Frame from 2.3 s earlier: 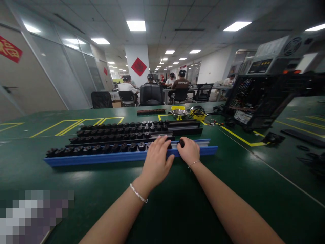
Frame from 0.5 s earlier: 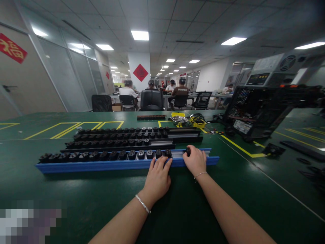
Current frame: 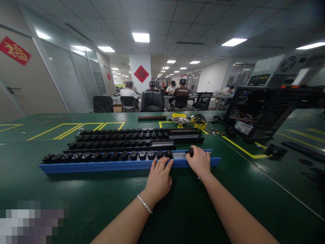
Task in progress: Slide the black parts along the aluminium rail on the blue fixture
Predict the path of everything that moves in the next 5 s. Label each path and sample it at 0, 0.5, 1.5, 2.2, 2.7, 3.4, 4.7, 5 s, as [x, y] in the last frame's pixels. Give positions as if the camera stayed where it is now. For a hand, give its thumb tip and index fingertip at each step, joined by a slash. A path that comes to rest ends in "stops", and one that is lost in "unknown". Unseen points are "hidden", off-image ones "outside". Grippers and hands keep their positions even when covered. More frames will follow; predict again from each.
black plastic slider part: [191, 152] [193, 153] [194, 152] [197, 151] [199, 152] [202, 152] [206, 152] [207, 152]
right hand: [190, 154]/[191, 147] [190, 153]/[192, 146] [193, 153]/[193, 148] [196, 153]/[196, 146] [197, 153]/[199, 148] [199, 153]/[200, 148] [203, 153]/[203, 148] [204, 153]/[204, 148]

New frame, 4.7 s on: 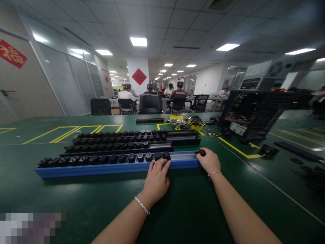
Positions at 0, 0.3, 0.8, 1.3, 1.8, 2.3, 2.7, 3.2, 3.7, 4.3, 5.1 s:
black plastic slider part: [202, 153] [203, 153] [206, 153] [207, 152] [210, 153] [215, 151] [221, 150] [215, 144] stops
right hand: [199, 154]/[200, 150] [200, 154]/[201, 149] [202, 153]/[203, 149] [204, 153]/[204, 149] [207, 153]/[206, 148] [213, 153]/[212, 148] [220, 153]/[219, 148] [213, 146]/[215, 143] [228, 145]/[232, 144] [164, 156]/[164, 153] [167, 156]/[167, 153]

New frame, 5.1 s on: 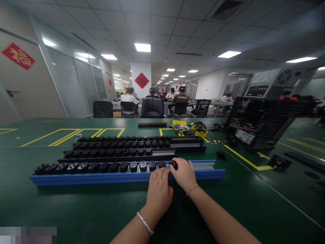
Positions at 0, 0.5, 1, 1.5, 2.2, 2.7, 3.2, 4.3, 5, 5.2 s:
black plastic slider part: [174, 165] [175, 164] [179, 164] [181, 164] [184, 163] [188, 162] [192, 162] [197, 162] [201, 162] [203, 162]
right hand: [172, 165]/[171, 162] [173, 165]/[173, 162] [177, 165]/[176, 163] [180, 165]/[179, 163] [184, 165]/[182, 159] [187, 164]/[186, 158] [190, 164]/[190, 157] [197, 164]/[195, 157] [199, 163]/[199, 160] [202, 163]/[201, 160]

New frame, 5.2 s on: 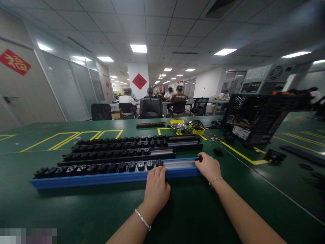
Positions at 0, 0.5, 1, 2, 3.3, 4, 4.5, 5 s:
black plastic slider part: [200, 159] [202, 158] [205, 158] [210, 158] [214, 157] [236, 159] [229, 151] [220, 147]
right hand: [199, 160]/[198, 157] [201, 160]/[200, 156] [202, 159]/[202, 156] [208, 159]/[205, 155] [208, 159]/[210, 156] [227, 159]/[233, 158] [227, 154]/[230, 151] [220, 149]/[221, 145]

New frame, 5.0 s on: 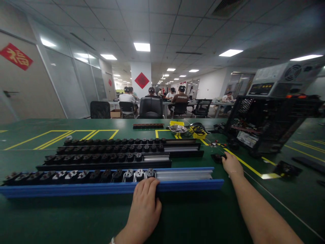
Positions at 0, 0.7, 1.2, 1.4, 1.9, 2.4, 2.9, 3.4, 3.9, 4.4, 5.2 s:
black plastic slider part: [223, 157] [227, 162] stops
black plastic slider part: [150, 174] [150, 174] [150, 174] [150, 174] [155, 174] [160, 174] [163, 172] [166, 173] [166, 173] [167, 173] [170, 173]
left hand: [153, 196]/[160, 182] [150, 194]/[155, 175] [152, 194]/[156, 174] [153, 194]/[156, 174] [153, 197]/[158, 176] [155, 199]/[158, 172] [155, 200]/[161, 177] [154, 200]/[162, 179] stops
right hand: [223, 156]/[224, 152] [233, 162]/[234, 159] [172, 173]/[170, 164] [167, 174]/[166, 166] [166, 178]/[165, 165] [161, 177]/[160, 167] [162, 174]/[162, 167] [166, 174]/[165, 168] [165, 173]/[165, 168] [165, 173]/[166, 168] [169, 173]/[169, 169]

